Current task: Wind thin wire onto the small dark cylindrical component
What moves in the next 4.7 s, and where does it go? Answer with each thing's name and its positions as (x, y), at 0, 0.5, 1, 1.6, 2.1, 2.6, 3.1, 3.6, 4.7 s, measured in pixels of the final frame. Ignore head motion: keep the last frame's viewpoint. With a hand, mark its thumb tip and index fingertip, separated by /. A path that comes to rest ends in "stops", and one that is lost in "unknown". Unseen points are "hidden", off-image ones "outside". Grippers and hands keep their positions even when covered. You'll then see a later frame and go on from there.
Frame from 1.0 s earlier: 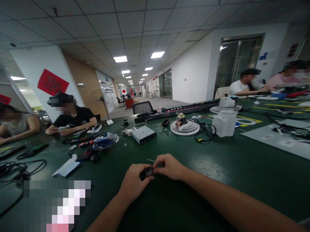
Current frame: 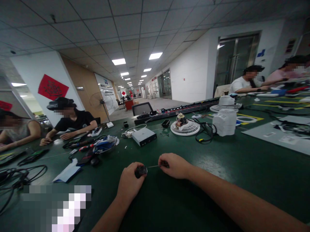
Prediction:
small dark cylindrical component: (140, 171) (143, 173) (142, 173) (143, 172) (144, 173) (144, 173) (143, 173) (145, 173) (146, 177)
small round insert cap: hidden (147, 172) (147, 172) hidden hidden (161, 175) (159, 176) (152, 171) hidden
left hand: (144, 174)/(145, 167) (145, 175)/(146, 170) (146, 175)/(147, 169) (147, 175)/(148, 168) (148, 176)/(149, 168) (148, 176)/(149, 168) (147, 174)/(147, 167) (151, 177)/(151, 168) (151, 182)/(153, 172)
right hand: (162, 167)/(160, 167) (159, 165)/(156, 165) (159, 166)/(156, 166) (159, 166)/(157, 166) (160, 169)/(157, 169) (161, 166)/(162, 168) (159, 180)/(161, 173) (155, 171)/(152, 170) (153, 174)/(156, 170)

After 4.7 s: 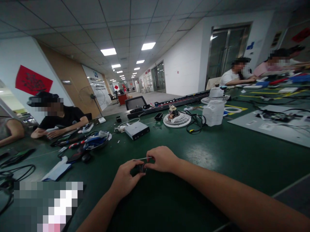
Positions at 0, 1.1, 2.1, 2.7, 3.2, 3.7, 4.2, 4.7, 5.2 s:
small thin screwdriver: (146, 158) (149, 154) (151, 149) (147, 160) (147, 154) (148, 157) (150, 160) stops
left hand: (144, 174)/(145, 164) (140, 168)/(139, 161) (142, 169)/(141, 163) (145, 173)/(145, 163) (142, 169)/(142, 163) (140, 167)/(138, 162) (140, 168)/(139, 163) (141, 170)/(141, 164) (141, 170)/(141, 164)
right hand: (145, 166)/(149, 162) (151, 156)/(149, 155) (147, 165)/(154, 159) (146, 165)/(154, 165) (144, 164)/(150, 164) (150, 159)/(146, 159) (151, 161)/(149, 161) (151, 161)/(149, 162) (151, 162)/(150, 163)

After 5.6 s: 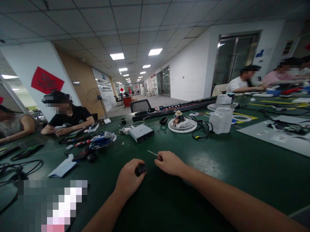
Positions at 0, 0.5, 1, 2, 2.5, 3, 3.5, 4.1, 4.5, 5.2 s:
small thin screwdriver: (157, 155) (154, 157) (153, 153) (154, 155) (152, 157) (152, 160) (154, 165) (154, 180) (150, 161) (151, 157)
small round insert cap: hidden hidden hidden hidden (147, 167) (143, 166) (152, 174) (150, 169) (149, 165) (147, 170)
left hand: (144, 172)/(145, 166) (143, 172)/(145, 166) (146, 174)/(146, 167) (148, 177)/(149, 169) (147, 172)/(146, 165) (144, 171)/(142, 165) (144, 172)/(144, 168) (141, 169)/(139, 164) (145, 171)/(143, 166) (147, 175)/(138, 182)
right hand: (156, 161)/(159, 164) (155, 172)/(157, 167) (150, 169)/(156, 164) (150, 171)/(159, 164) (150, 164)/(155, 165) (157, 162)/(150, 161) (157, 167)/(152, 168) (158, 194)/(155, 185) (150, 169)/(149, 166) (146, 174)/(151, 167)

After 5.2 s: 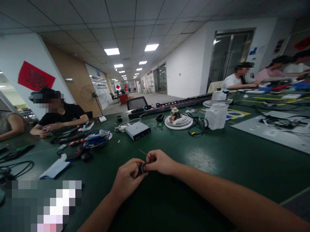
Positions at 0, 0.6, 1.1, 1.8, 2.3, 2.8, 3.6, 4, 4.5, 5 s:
small dark cylindrical component: (139, 170) (134, 163) (135, 165) (136, 166) (131, 161) (138, 167) (140, 173) (142, 171) (137, 165) (136, 166)
small thin screwdriver: (147, 155) (150, 156) (150, 157) (151, 158) (150, 159) (154, 146) (150, 152) (152, 158) (149, 153) (149, 157)
small round insert cap: (143, 168) (138, 161) (140, 163) (154, 173) (152, 176) (150, 174) (146, 171) (147, 169) (141, 163) (141, 164)
left hand: (144, 173)/(134, 180) (138, 165)/(131, 167) (139, 167)/(136, 165) (140, 168)/(138, 163) (134, 159)/(132, 154) (142, 170)/(142, 159) (145, 174)/(144, 170) (146, 174)/(144, 171) (141, 166)/(140, 160) (141, 168)/(141, 160)
right hand: (143, 171)/(147, 164) (153, 158)/(150, 158) (152, 159)/(149, 159) (153, 159)/(154, 159) (153, 179)/(155, 172) (149, 163)/(155, 158) (146, 172)/(157, 161) (149, 168)/(158, 164) (148, 159)/(149, 158) (154, 158)/(148, 158)

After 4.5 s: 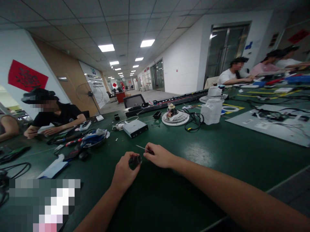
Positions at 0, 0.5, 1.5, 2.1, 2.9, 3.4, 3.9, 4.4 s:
small thin screwdriver: (146, 150) (147, 154) (151, 156) (151, 158) (152, 157) (151, 143) (149, 146) (148, 150)
small round insert cap: (139, 160) (139, 161) hidden hidden (147, 161) (144, 159) (145, 159) hidden
left hand: (139, 163)/(137, 157) (138, 165)/(138, 157) (140, 167)/(141, 158) (141, 167)/(143, 159) (141, 167)/(142, 158) (137, 163)/(137, 154) (141, 166)/(141, 158) (144, 169)/(143, 160)
right hand: (145, 156)/(146, 154) (151, 155)/(146, 154) (153, 158)/(150, 159) (152, 160)/(153, 162) (151, 158)/(153, 160) (149, 151)/(153, 152) (147, 159)/(155, 155) (146, 163)/(155, 158)

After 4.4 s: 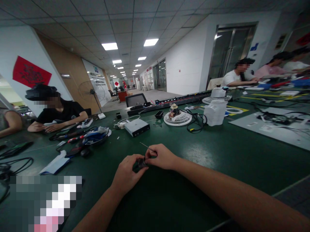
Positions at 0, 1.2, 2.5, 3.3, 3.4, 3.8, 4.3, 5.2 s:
small dark cylindrical component: (139, 166) (133, 156) (135, 163) (133, 159) (134, 160) (132, 159) (138, 161) (139, 161)
small thin screwdriver: (150, 149) (149, 153) (149, 156) (153, 146) (154, 145) (144, 153) (147, 151) (144, 152)
small round insert cap: hidden (136, 155) (140, 161) (143, 155) (143, 155) hidden hidden (143, 159)
left hand: (145, 168)/(144, 159) (135, 159)/(132, 159) (138, 164)/(137, 162) (138, 160)/(135, 151) (137, 161)/(136, 151) (136, 159)/(133, 151) (144, 164)/(143, 153) (142, 164)/(142, 158)
right hand: (147, 162)/(157, 157) (150, 154)/(149, 154) (150, 157)/(148, 158) (155, 147)/(155, 150) (155, 145)/(154, 148) (144, 158)/(144, 155) (145, 158)/(143, 156) (145, 156)/(144, 153)

